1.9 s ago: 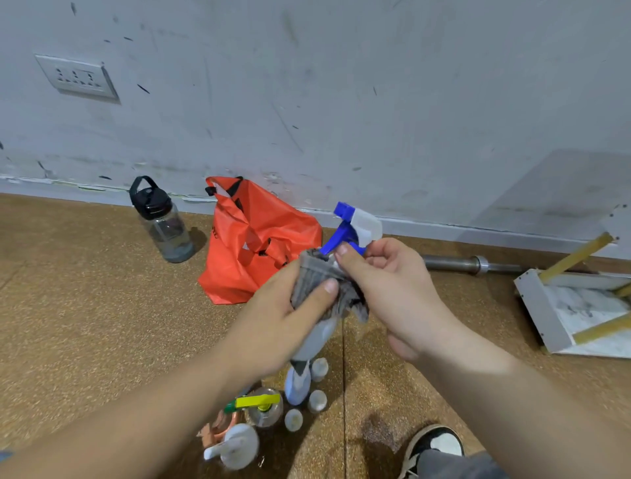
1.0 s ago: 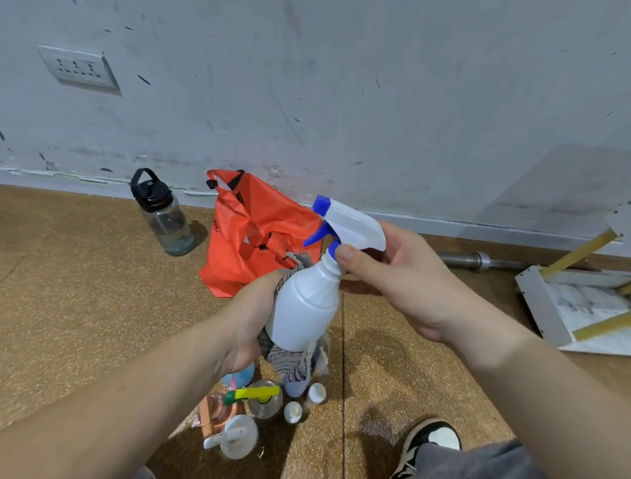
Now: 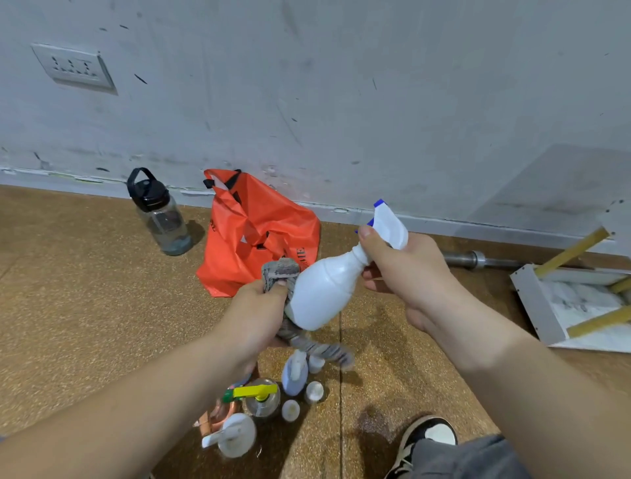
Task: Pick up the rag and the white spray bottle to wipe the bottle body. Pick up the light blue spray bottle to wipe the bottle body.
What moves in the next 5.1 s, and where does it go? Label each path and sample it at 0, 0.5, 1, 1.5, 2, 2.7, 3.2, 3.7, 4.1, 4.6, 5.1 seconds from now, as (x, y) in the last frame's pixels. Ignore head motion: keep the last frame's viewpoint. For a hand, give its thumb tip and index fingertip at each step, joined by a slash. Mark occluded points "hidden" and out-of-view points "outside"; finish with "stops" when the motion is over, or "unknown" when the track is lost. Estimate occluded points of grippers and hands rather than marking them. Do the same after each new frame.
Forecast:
grey striped rag: (292, 321) (320, 285) (297, 343) (301, 258) (305, 321) (357, 323) (367, 325) (345, 329) (235, 341) (251, 345) (239, 337)
white spray bottle with dark blue trigger: (338, 277) (327, 283) (333, 277) (330, 283) (366, 285) (426, 319) (437, 321) stops
light blue spray bottle with white head: (295, 372) (295, 372) (295, 372) (295, 372) (295, 372) (295, 372) (295, 372) (295, 372) (295, 372) (293, 373) (292, 341)
left hand: (281, 278)/(295, 285) (338, 296)/(334, 280) (303, 269)/(324, 297) (310, 257)/(329, 270) (289, 285)/(308, 292) (383, 325)/(369, 313) (376, 308)/(372, 309) (355, 304)/(353, 308) (243, 313)/(244, 314) (247, 308)/(256, 321) (249, 316)/(247, 313)
right hand: (363, 228)/(361, 242) (325, 244)/(333, 264) (358, 227)/(355, 233) (341, 243)/(340, 245) (381, 242)/(382, 244) (428, 305)/(436, 308) (442, 316)/(448, 313) (374, 335)/(379, 343) (304, 360)/(315, 363) (287, 365)/(293, 367) (290, 336)/(297, 332)

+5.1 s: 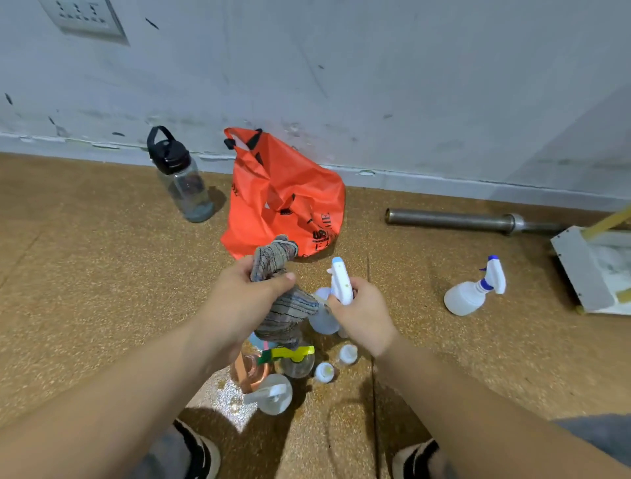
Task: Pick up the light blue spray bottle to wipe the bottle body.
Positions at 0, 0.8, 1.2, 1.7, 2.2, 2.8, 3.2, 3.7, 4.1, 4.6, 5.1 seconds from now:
grey striped rag: (282, 294) (285, 198) (400, 217) (351, 246) (350, 228) (344, 234) (364, 243) (302, 250) (343, 224) (321, 201) (342, 246)
light blue spray bottle with white head: (328, 303) (366, 265) (383, 307) (394, 308) (393, 310) (395, 307) (395, 318) (382, 266) (382, 304) (384, 298) (386, 290)
left hand: (292, 272)/(289, 269) (284, 147)/(293, 203) (378, 210)/(388, 220) (339, 195)/(336, 238) (339, 194)/(329, 235) (333, 204)/(351, 232) (361, 244)/(366, 225) (298, 209)/(316, 242) (349, 198)/(331, 225) (333, 185)/(348, 185) (351, 204)/(325, 233)
right hand: (330, 296)/(336, 293) (375, 215)/(358, 202) (370, 253)/(365, 259) (345, 262)/(332, 265) (343, 264)/(345, 268) (338, 260)/(338, 269) (363, 281)/(373, 284) (356, 237)/(340, 229) (343, 255)/(337, 256) (343, 235)/(372, 259) (342, 276)/(357, 275)

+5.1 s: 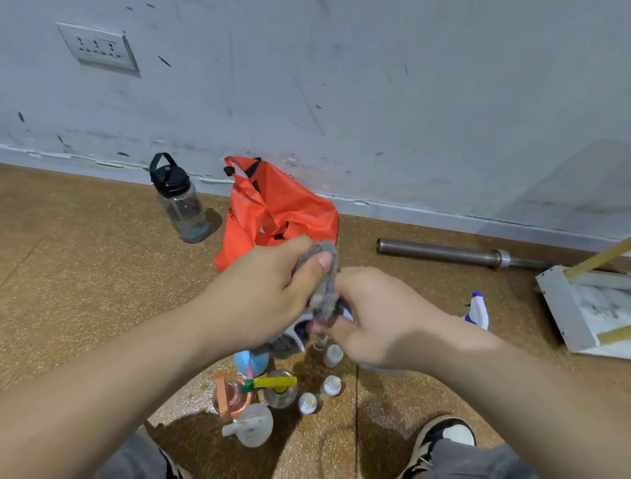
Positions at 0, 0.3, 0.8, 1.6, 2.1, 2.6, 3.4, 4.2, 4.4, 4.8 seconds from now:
grey striped rag: (317, 293) (280, 357) (300, 284) (318, 257) (296, 291) (356, 288) (329, 274) (289, 279) (305, 275) (328, 288)
light blue spray bottle with white head: (363, 331) (345, 312) (370, 303) (334, 316) (341, 326) (348, 297) (334, 272) (338, 258) (338, 267) (314, 307)
left hand: (328, 256)/(303, 280) (294, 271)/(306, 290) (290, 237)/(314, 251) (305, 232)/(323, 240) (302, 214)/(305, 243) (343, 271)/(356, 260) (306, 234)/(323, 251) (285, 237)/(306, 258) (291, 237)/(302, 259) (322, 249)/(325, 274)
right hand: (318, 319)/(332, 319) (320, 320)/(337, 311) (339, 269)/(375, 285) (338, 256)/(331, 268) (344, 246)/(327, 262) (370, 218)/(357, 250) (375, 191)/(354, 230) (392, 193)/(371, 213) (391, 201)/(373, 220) (340, 221)/(329, 257)

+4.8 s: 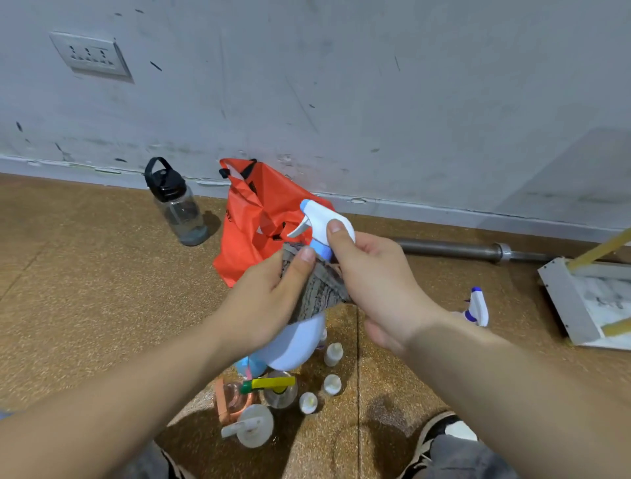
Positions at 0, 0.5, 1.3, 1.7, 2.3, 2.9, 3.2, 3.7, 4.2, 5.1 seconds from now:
grey striped rag: (317, 286) (282, 275) (316, 279) (296, 256) (317, 270) (281, 259) (268, 253) (256, 217) (345, 269) (319, 268)
light blue spray bottle with white head: (304, 306) (320, 280) (291, 321) (309, 292) (300, 314) (308, 302) (317, 291) (313, 298) (338, 297) (316, 301)
left hand: (310, 248)/(315, 273) (280, 275)/(290, 283) (316, 256)/(310, 268) (290, 251)/(284, 279) (307, 234)/(334, 257) (271, 217)/(308, 232) (238, 214)/(282, 220) (212, 160)/(264, 177) (342, 300)/(340, 246) (328, 266)/(332, 231)
right hand: (327, 220)/(319, 256) (363, 213)/(344, 230) (321, 234)/(302, 255) (344, 220)/(328, 236) (335, 220)/(325, 239) (331, 215)/(326, 240) (342, 211)/(330, 225) (334, 217)/(326, 241) (364, 203)/(351, 232) (346, 216)/(333, 236)

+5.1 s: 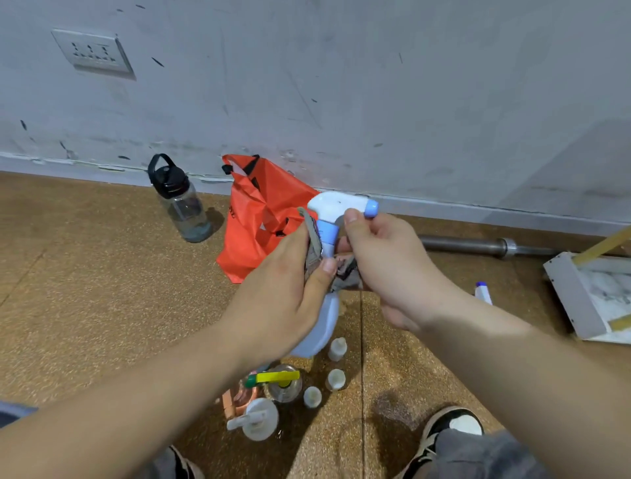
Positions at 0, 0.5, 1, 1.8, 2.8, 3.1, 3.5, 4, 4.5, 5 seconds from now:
grey striped rag: (323, 262) (331, 257) (324, 295) (329, 287) (323, 232) (281, 298) (300, 289) (313, 234) (300, 213) (270, 247)
light blue spray bottle with white head: (320, 294) (339, 257) (346, 226) (335, 240) (321, 259) (326, 251) (333, 250) (335, 232) (307, 290) (294, 310)
left hand: (332, 259)/(336, 225) (331, 274)/(320, 229) (282, 234)/(303, 224) (304, 256)/(320, 258) (323, 255)/(313, 205) (287, 233)/(313, 260) (291, 255)/(304, 255) (323, 269)/(297, 221) (291, 212)/(304, 200) (249, 216)/(266, 227)
right hand: (350, 210)/(336, 229) (384, 195)/(363, 213) (412, 187)/(393, 193) (395, 203)/(375, 205) (347, 207)/(326, 217) (381, 197)/(363, 207) (391, 207)/(373, 204) (387, 202)/(366, 203) (343, 236)/(322, 232) (334, 242)/(317, 246)

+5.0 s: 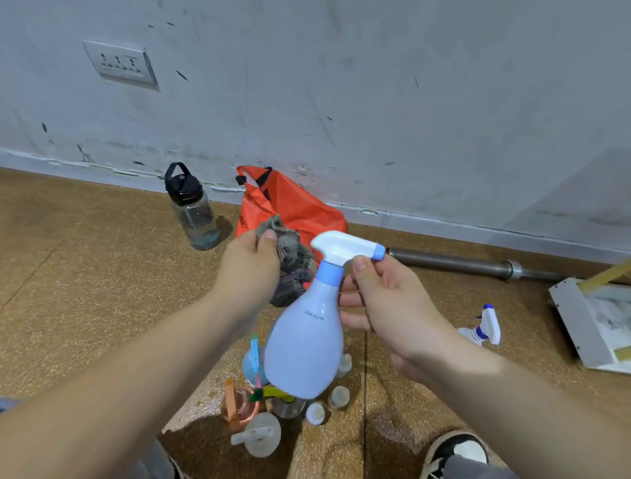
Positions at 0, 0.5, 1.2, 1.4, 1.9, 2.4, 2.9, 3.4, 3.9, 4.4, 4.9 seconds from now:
grey striped rag: (288, 262) (318, 258) (336, 279) (325, 312) (311, 274) (331, 256) (318, 262) (315, 300) (303, 274) (348, 279) (343, 292)
light blue spray bottle with white head: (313, 326) (327, 311) (359, 278) (359, 280) (353, 278) (345, 291) (342, 270) (359, 312) (352, 304) (343, 298) (335, 300)
left hand: (270, 230)/(285, 242) (308, 253)/(327, 258) (328, 275)/(345, 256) (319, 279)/(336, 270) (299, 234)/(313, 247) (327, 254)/(328, 274) (351, 245)/(346, 243) (312, 217)/(334, 234) (279, 212)/(304, 248) (375, 295)/(335, 260) (322, 252)/(336, 273)
right hand: (354, 260)/(336, 264) (372, 248)/(355, 254) (411, 235)/(391, 239) (416, 236)/(397, 237) (381, 227)/(370, 239) (355, 243)/(353, 258) (344, 283)/(319, 273) (344, 256)/(358, 278) (356, 252)/(355, 262) (357, 273)/(343, 268) (355, 255)/(348, 256)

